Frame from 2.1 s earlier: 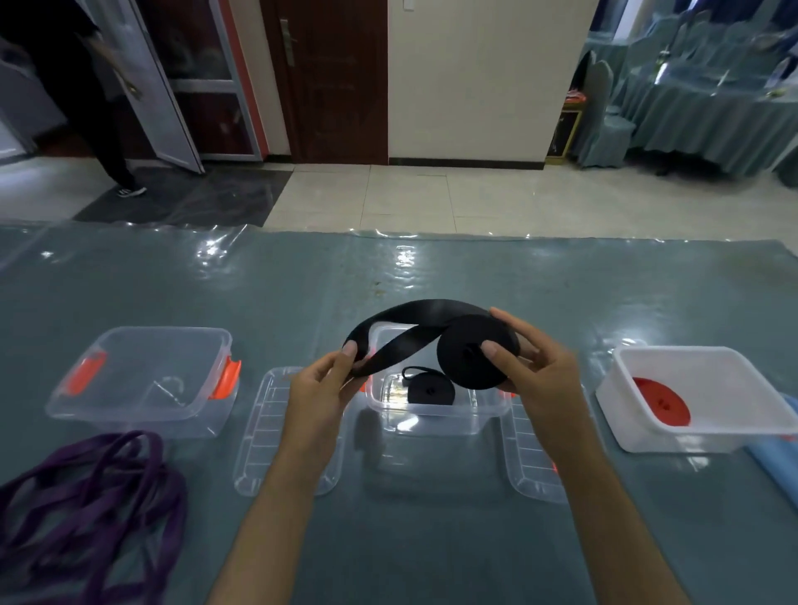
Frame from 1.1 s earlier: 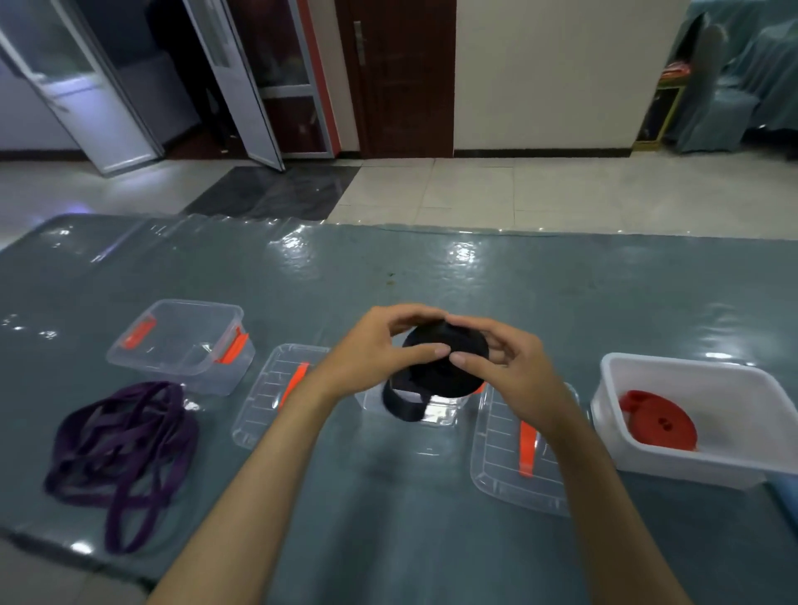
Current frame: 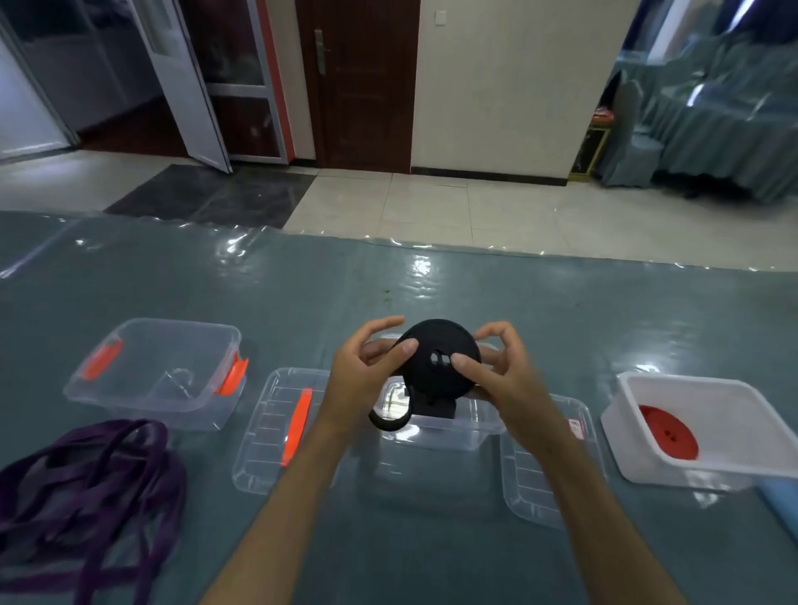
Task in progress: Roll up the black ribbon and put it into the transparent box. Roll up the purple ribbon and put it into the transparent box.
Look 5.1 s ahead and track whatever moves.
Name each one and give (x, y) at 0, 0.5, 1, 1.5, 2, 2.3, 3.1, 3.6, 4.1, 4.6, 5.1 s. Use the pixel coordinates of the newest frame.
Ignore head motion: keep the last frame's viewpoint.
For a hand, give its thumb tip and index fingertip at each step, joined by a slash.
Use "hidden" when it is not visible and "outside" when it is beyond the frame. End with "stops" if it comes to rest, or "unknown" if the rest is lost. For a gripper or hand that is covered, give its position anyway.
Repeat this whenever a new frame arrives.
black ribbon roll: (438, 359) (405, 372) (433, 355) (454, 359) (430, 401) (427, 413) (431, 394) stops
purple ribbon: (94, 499) (94, 499) (94, 499) (94, 499) (94, 499) (94, 499) (94, 499) (94, 499) (94, 499) (140, 502) (139, 493)
left hand: (411, 345)/(404, 323) (360, 349)/(355, 340) (386, 341)/(383, 336) (432, 347)/(430, 339) (419, 374)/(415, 368) (420, 387)/(416, 377) (411, 373)/(413, 367) (305, 445)/(311, 425) (156, 447)/(166, 437) (67, 506)/(76, 493) (51, 529)/(62, 503)
right hand: (454, 358)/(470, 338) (386, 373)/(406, 325) (417, 354)/(443, 327) (459, 346)/(476, 340) (447, 384)/(453, 377) (441, 398)/(444, 390) (444, 379)/(446, 371) (379, 411)/(382, 408) (221, 444)/(222, 440) (125, 535)/(154, 505) (137, 488)/(130, 464)

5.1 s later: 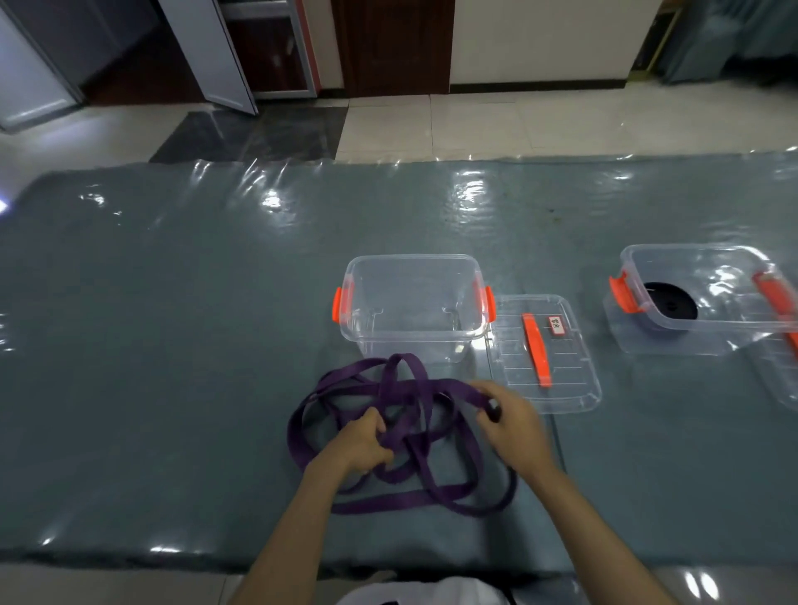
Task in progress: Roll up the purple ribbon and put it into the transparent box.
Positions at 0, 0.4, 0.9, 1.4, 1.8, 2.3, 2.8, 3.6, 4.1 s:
purple ribbon: (405, 424) (406, 416) (412, 422) (381, 406) (379, 401) (401, 425) (358, 374) (323, 335) (383, 313)
purple ribbon: hidden hidden hidden (399, 481) (394, 484) (393, 462) stops
left hand: (391, 457)/(383, 435) (383, 405)/(378, 387) (394, 379)/(401, 370) (296, 324)/(302, 316) (270, 339)/(266, 327) (410, 431)/(371, 337) (362, 328)/(368, 361) (343, 166)/(340, 190) (230, 153)/(242, 164)
right hand: (477, 413)/(465, 392) (493, 362)/(499, 346) (490, 345)/(498, 328) (500, 302)/(502, 295) (438, 338)/(443, 319) (418, 346)/(408, 336) (383, 263)/(374, 214) (301, 409)/(300, 369) (365, 343)/(367, 313)

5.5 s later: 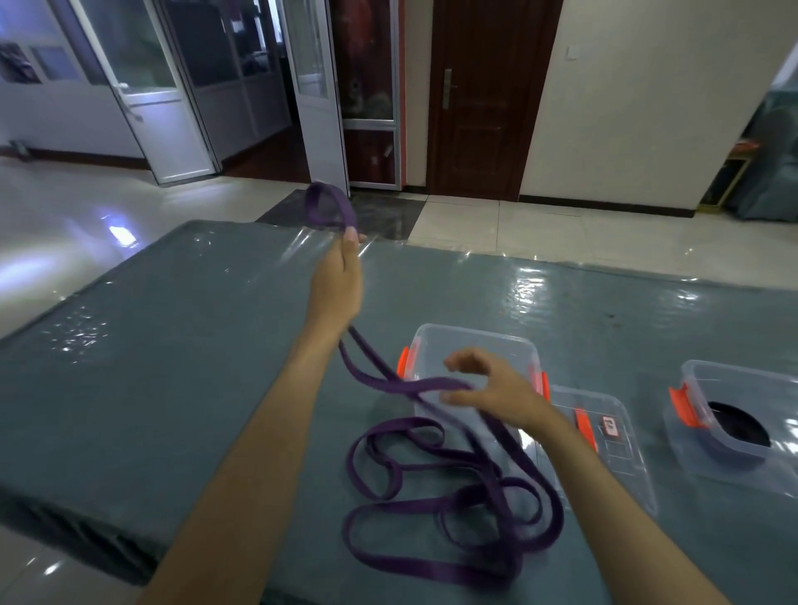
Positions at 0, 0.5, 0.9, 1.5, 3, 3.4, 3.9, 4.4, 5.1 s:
purple ribbon: (424, 389) (476, 460) (483, 354) (497, 339) (490, 336) (483, 338) (485, 326) (484, 307) (503, 302)
left hand: (346, 229)/(363, 245) (464, 368)/(467, 354) (462, 370)/(462, 363) (491, 354)/(489, 338) (505, 337)/(494, 325) (497, 339)/(492, 313) (494, 337)/(490, 312) (483, 315)/(465, 310) (491, 302)/(495, 281)
right hand: (441, 401)/(446, 369) (502, 325)/(504, 315) (523, 334)/(513, 328) (498, 343)/(487, 339) (512, 333)/(501, 339) (506, 334)/(493, 346) (498, 327)/(507, 318) (495, 323)/(502, 321) (510, 311)/(517, 290)

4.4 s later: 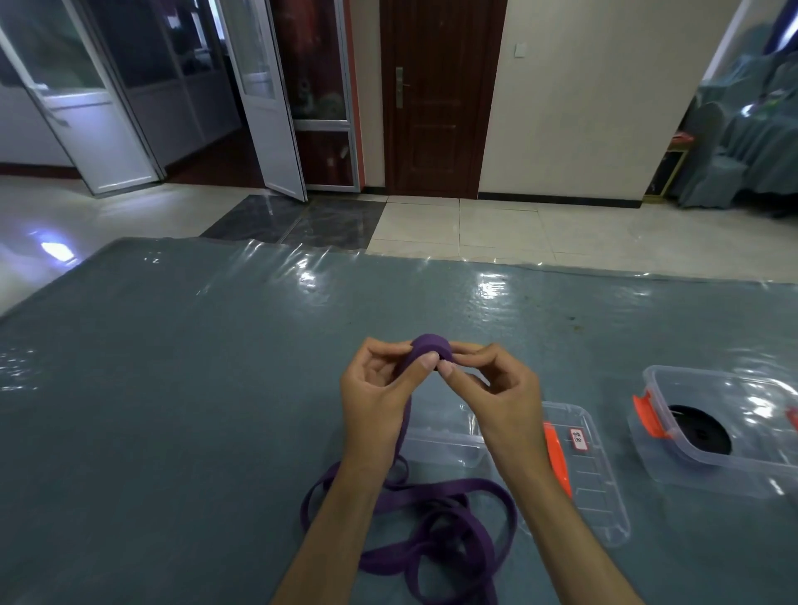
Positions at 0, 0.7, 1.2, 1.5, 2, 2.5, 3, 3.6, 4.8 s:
purple ribbon: (430, 349) (450, 345) (447, 349) (440, 352) (448, 354) (451, 351) (451, 352) (464, 326) (456, 271)
left hand: (430, 359)/(409, 352) (436, 346)/(440, 319) (437, 359)/(426, 345) (435, 348)/(416, 318) (443, 351)/(434, 329) (438, 347)/(437, 332) (434, 349)/(433, 333) (444, 332)/(440, 318) (430, 280)/(427, 252)
right hand: (443, 368)/(452, 365) (460, 355)/(466, 329) (463, 352)/(471, 334) (457, 364)/(467, 375) (448, 368)/(469, 380) (454, 359)/(466, 350) (463, 355)/(478, 353) (485, 326)/(491, 302) (454, 275)/(470, 237)

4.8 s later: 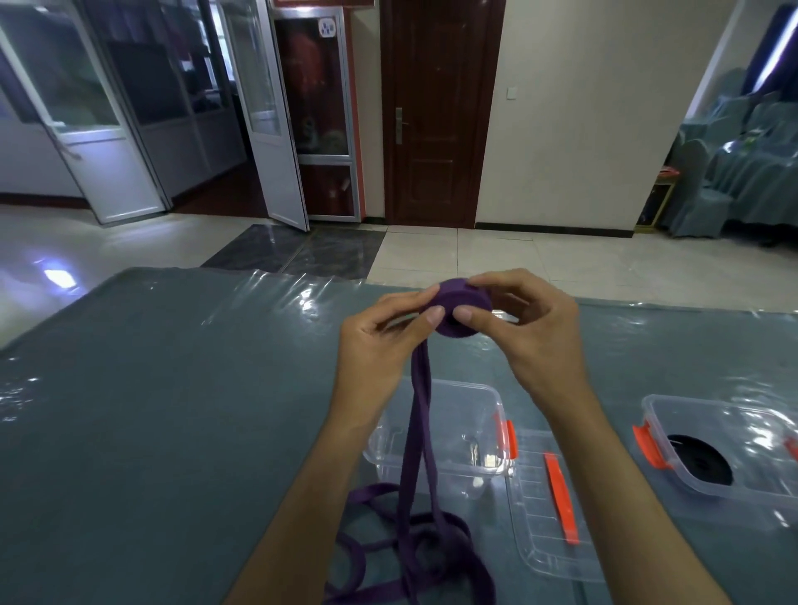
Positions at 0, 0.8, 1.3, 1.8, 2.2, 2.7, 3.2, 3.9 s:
purple ribbon: (459, 308) (458, 300) (457, 312) (460, 311) (456, 314) (461, 312) (465, 291) (445, 297)
left hand: (434, 317)/(431, 290) (437, 299)/(429, 278) (437, 316)/(434, 283) (440, 303)/(435, 274) (435, 301)/(428, 275) (440, 292)/(430, 271) (434, 287)/(432, 264) (415, 289)/(415, 267)
right hand: (457, 313)/(471, 278) (464, 300)/(472, 273) (465, 311)/(475, 287) (468, 306)/(483, 292) (461, 314)/(484, 301) (469, 313)/(484, 269) (463, 297)/(488, 257) (450, 298)/(465, 257)

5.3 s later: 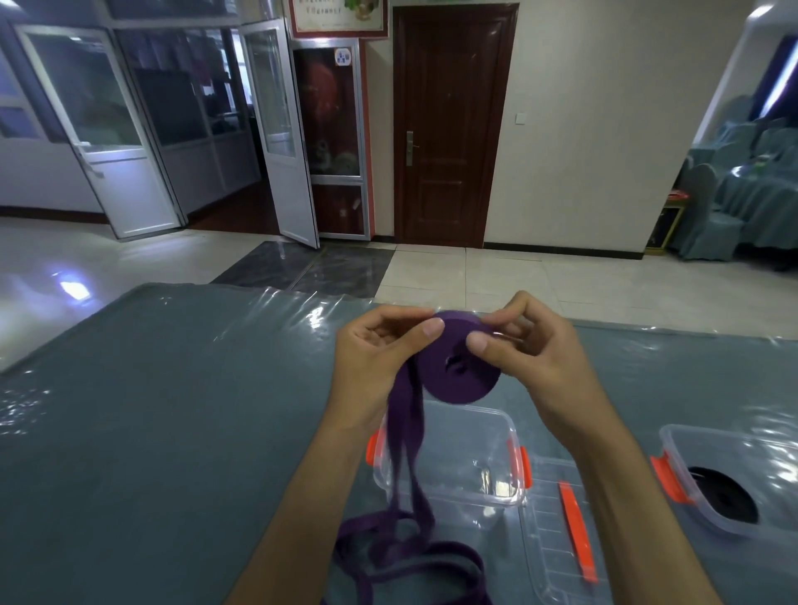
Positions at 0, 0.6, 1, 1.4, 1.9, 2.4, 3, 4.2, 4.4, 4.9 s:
purple ribbon: (456, 357) (475, 352) (475, 343) (478, 344) (479, 359) (489, 362) (488, 374) (498, 357) (506, 350) (503, 364)
left hand: (439, 327)/(433, 310) (444, 324)/(447, 312) (434, 339)/(440, 319) (445, 348)/(444, 325) (452, 349)/(451, 327) (457, 353)/(461, 331) (458, 370)/(458, 329) (351, 440)/(353, 436) (368, 461)/(371, 437) (354, 451)/(343, 448)
right hand: (474, 339)/(483, 326) (477, 345)/(485, 300) (475, 335)/(474, 297) (479, 339)/(479, 301) (491, 347)/(490, 309) (493, 360)/(495, 304) (493, 367)/(500, 334) (499, 340)/(510, 312) (509, 332)/(523, 303) (502, 351)/(513, 321)

